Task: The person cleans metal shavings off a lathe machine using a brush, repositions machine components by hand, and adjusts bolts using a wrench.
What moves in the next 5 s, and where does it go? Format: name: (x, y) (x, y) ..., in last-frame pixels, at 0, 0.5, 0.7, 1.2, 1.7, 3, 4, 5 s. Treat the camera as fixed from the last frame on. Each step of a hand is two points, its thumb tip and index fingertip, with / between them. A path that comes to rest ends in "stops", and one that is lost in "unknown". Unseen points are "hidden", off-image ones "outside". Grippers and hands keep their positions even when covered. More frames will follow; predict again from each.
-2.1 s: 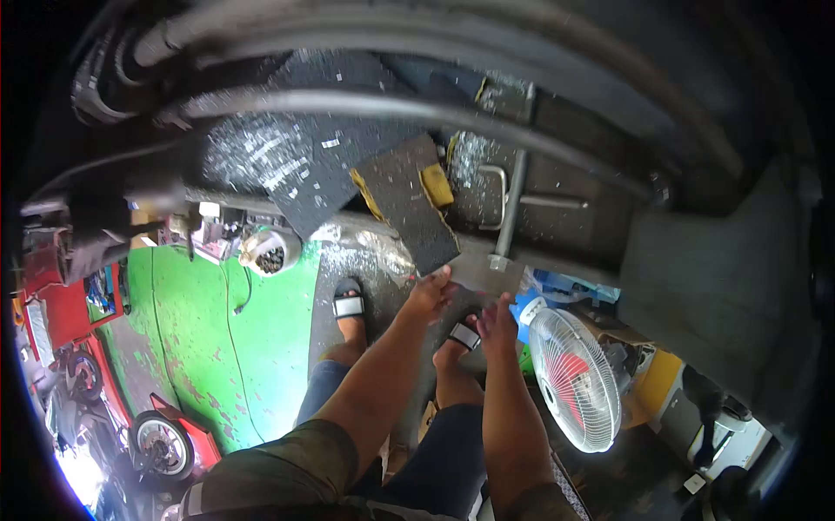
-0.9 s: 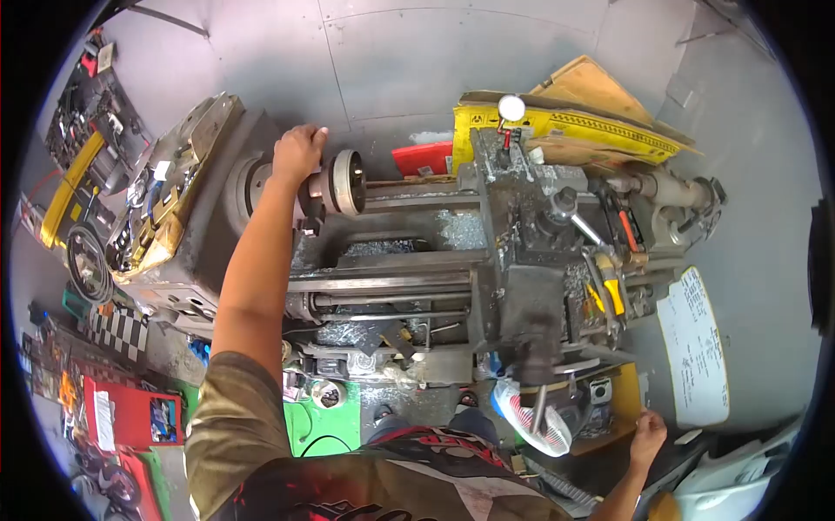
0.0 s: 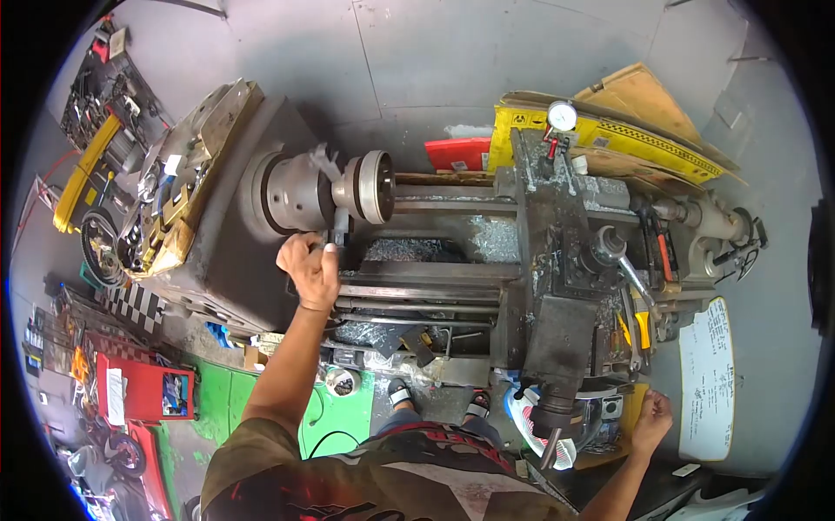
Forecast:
round metal lathe chuck: (300, 193) (321, 192) stops
silver combination wrench: (631, 326) (631, 326) (631, 326) (631, 326) (633, 328) (653, 297) (631, 299) (624, 262)
left hand: (331, 249)/(331, 247) (312, 130)/(314, 130) (424, 194)/(418, 195) (490, 343)/(474, 355) (479, 372)/(460, 390) (533, 414)/(522, 421) (550, 417)/(530, 415) (563, 422)/(531, 424)
right hand: (652, 394)/(649, 395) (659, 401)/(659, 402) (658, 403)/(658, 408) (648, 370)/(653, 379) (639, 360)/(643, 353) (709, 296)/(704, 290) (681, 319)/(674, 318) (672, 249)/(658, 252)

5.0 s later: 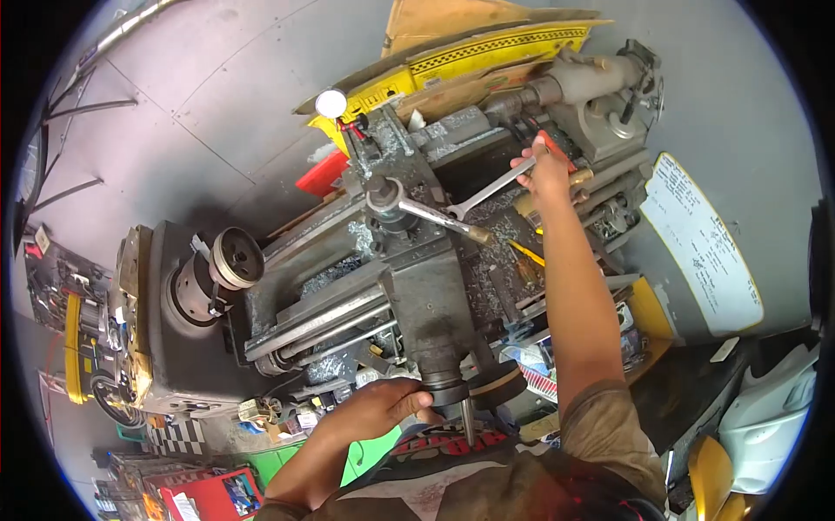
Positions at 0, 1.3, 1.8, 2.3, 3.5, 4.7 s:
silver combination wrench: (497, 185) (508, 255) (502, 171) (544, 244) hidden (546, 250)
gray compound slide with tool post: (420, 267) (420, 267) (420, 267) (432, 258) (467, 216) (480, 186)
left hand: (431, 401)/(420, 408) (431, 398)/(416, 407) (433, 397)/(418, 411) (482, 380)/(464, 409) (583, 210)/(601, 245) (351, 262)/(372, 253)
right hand: (536, 140)/(524, 153) (556, 271)/(548, 269) (543, 141)/(542, 140) (598, 257)/(599, 252) (555, 301)/(563, 272) (515, 136)/(523, 133)

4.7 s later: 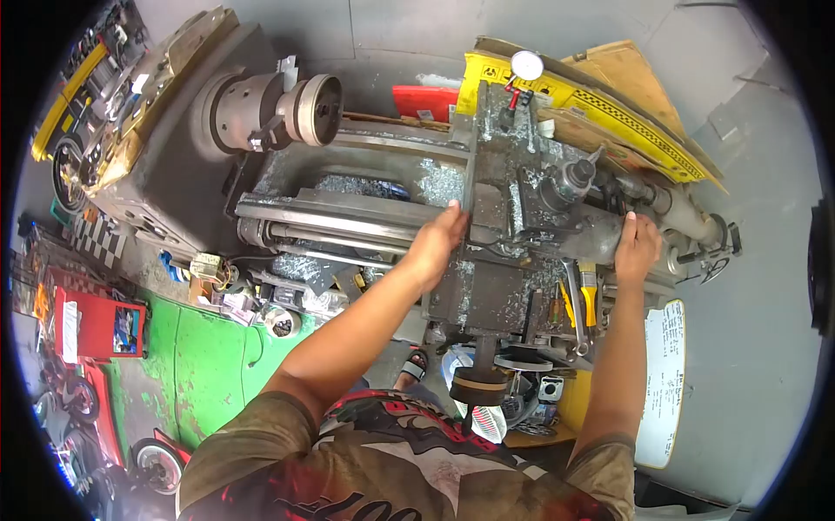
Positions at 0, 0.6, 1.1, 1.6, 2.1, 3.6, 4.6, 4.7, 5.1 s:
left hand: (454, 204)/(460, 207) (467, 184)/(482, 206) (466, 185)/(488, 212) (463, 184)/(483, 210) (469, 186)/(481, 209) (473, 198)/(472, 214) (471, 222)/(465, 209) (461, 240)/(464, 230) (421, 292)/(429, 292)
right hand: (631, 218)/(632, 218) (630, 219)/(632, 220) (639, 289)/(648, 279) (619, 226)/(629, 214) (653, 231)/(657, 226) (635, 240)/(647, 244) (661, 241)/(666, 239) (655, 243)/(648, 246) (652, 244)/(633, 236)

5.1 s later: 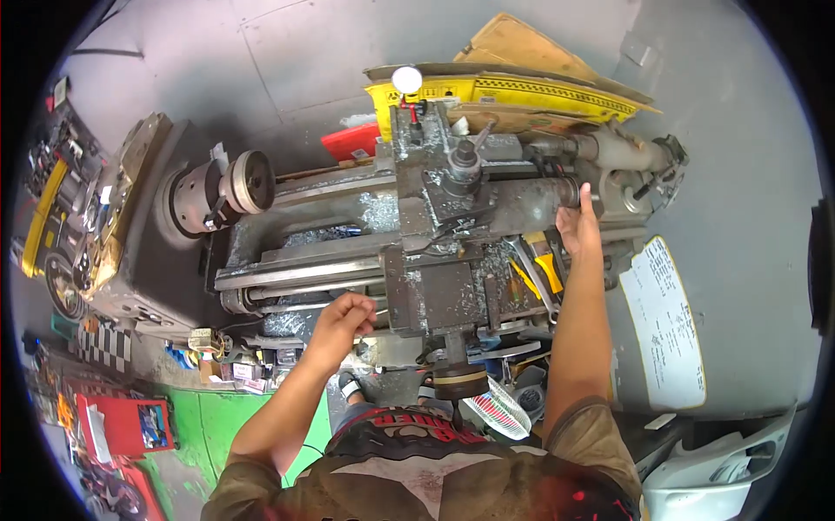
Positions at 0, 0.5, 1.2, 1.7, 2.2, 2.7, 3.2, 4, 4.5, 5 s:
yellow-handled brush: (545, 262) (545, 262) (545, 262) (567, 256) (376, 236) (370, 176) (357, 191) (364, 160) (382, 172) (377, 175)
left hand: (365, 307)/(374, 305) (305, 353)/(314, 348) (315, 370)/(321, 366) (314, 368)/(319, 362) (265, 363)/(270, 355) (238, 379)/(242, 371) (241, 371)/(245, 361) (230, 376)/(235, 369) unknown
right hand: (589, 191)/(568, 191) (592, 188)/(574, 188) (560, 229)/(569, 239) (581, 276)/(585, 267) (389, 228)/(394, 221) (365, 176)/(379, 174) (342, 161)/(359, 159) (339, 139)/(348, 131) (362, 152)/(374, 146) (364, 133)/(378, 134)

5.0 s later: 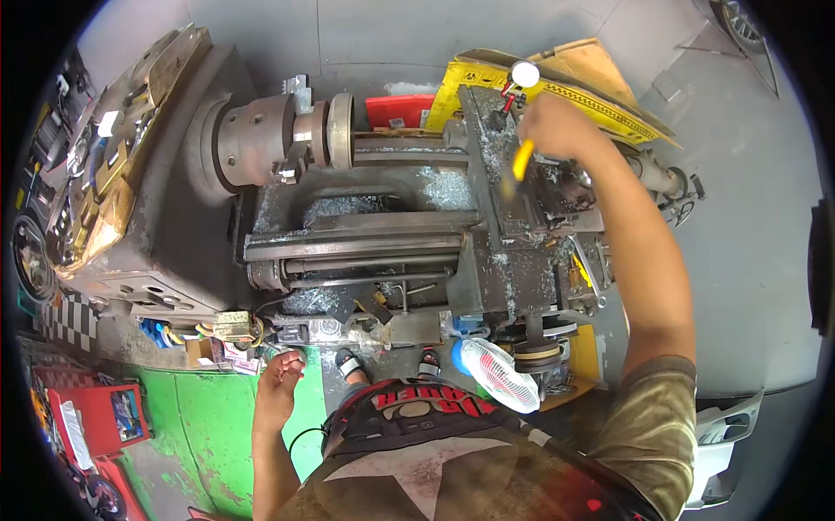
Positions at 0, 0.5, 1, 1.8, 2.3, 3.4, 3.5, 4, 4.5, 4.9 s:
yellow-handled brush: (521, 163) (516, 139) (519, 165) (500, 130) hidden (600, 290) (590, 294) (560, 266) (527, 271) (515, 267)
left hand: (295, 368)/(299, 358) (300, 365)/(302, 356) (290, 374)/(293, 365) (284, 386)/(286, 376) (291, 381)/(294, 373) (362, 336)/(360, 325) (377, 338)/(374, 327) (346, 366)/(343, 356) (329, 357)/(326, 347) (335, 358)/(332, 347)
right hand: (527, 122)/(532, 126) (527, 140)/(530, 143) (517, 140)/(522, 143) (514, 121)/(517, 123) (523, 123)/(527, 122) (618, 295)/(619, 293) (604, 291)/(609, 293) (554, 270)/(562, 262) (533, 279)/(537, 271) (533, 274)/(538, 270)

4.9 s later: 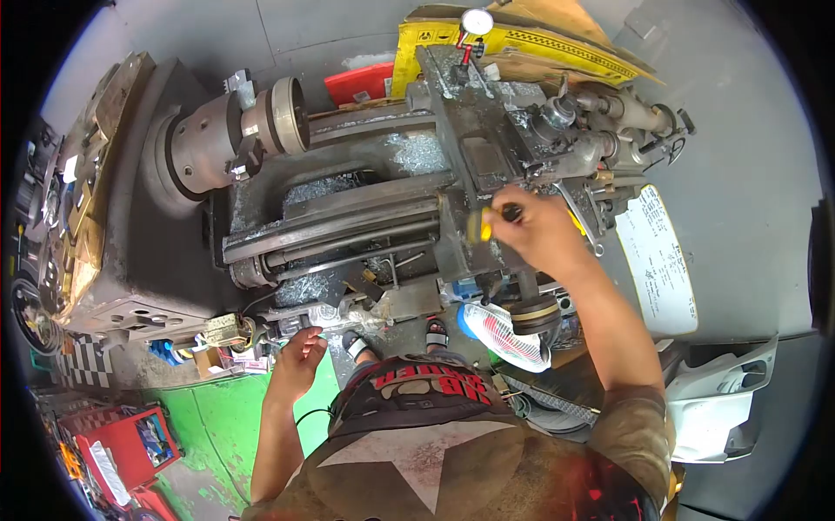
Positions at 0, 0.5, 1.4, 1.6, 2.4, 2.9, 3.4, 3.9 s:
yellow-handled brush: (488, 224) (518, 230) (498, 193) (499, 187) (444, 162) (441, 195) (459, 265) (448, 223)
left hand: (323, 346)/(319, 335) (322, 343)/(320, 331) (332, 338)/(330, 328) (326, 342)/(325, 331) (311, 341)/(310, 331) (303, 349)/(304, 338) stops
right hand: (509, 229)/(515, 224) (511, 262)/(506, 249) (503, 226)/(498, 216) (497, 229)/(490, 218) (448, 139)/(466, 140) (436, 171)/(448, 168) (461, 271)/(467, 260) (444, 255)/(447, 246)

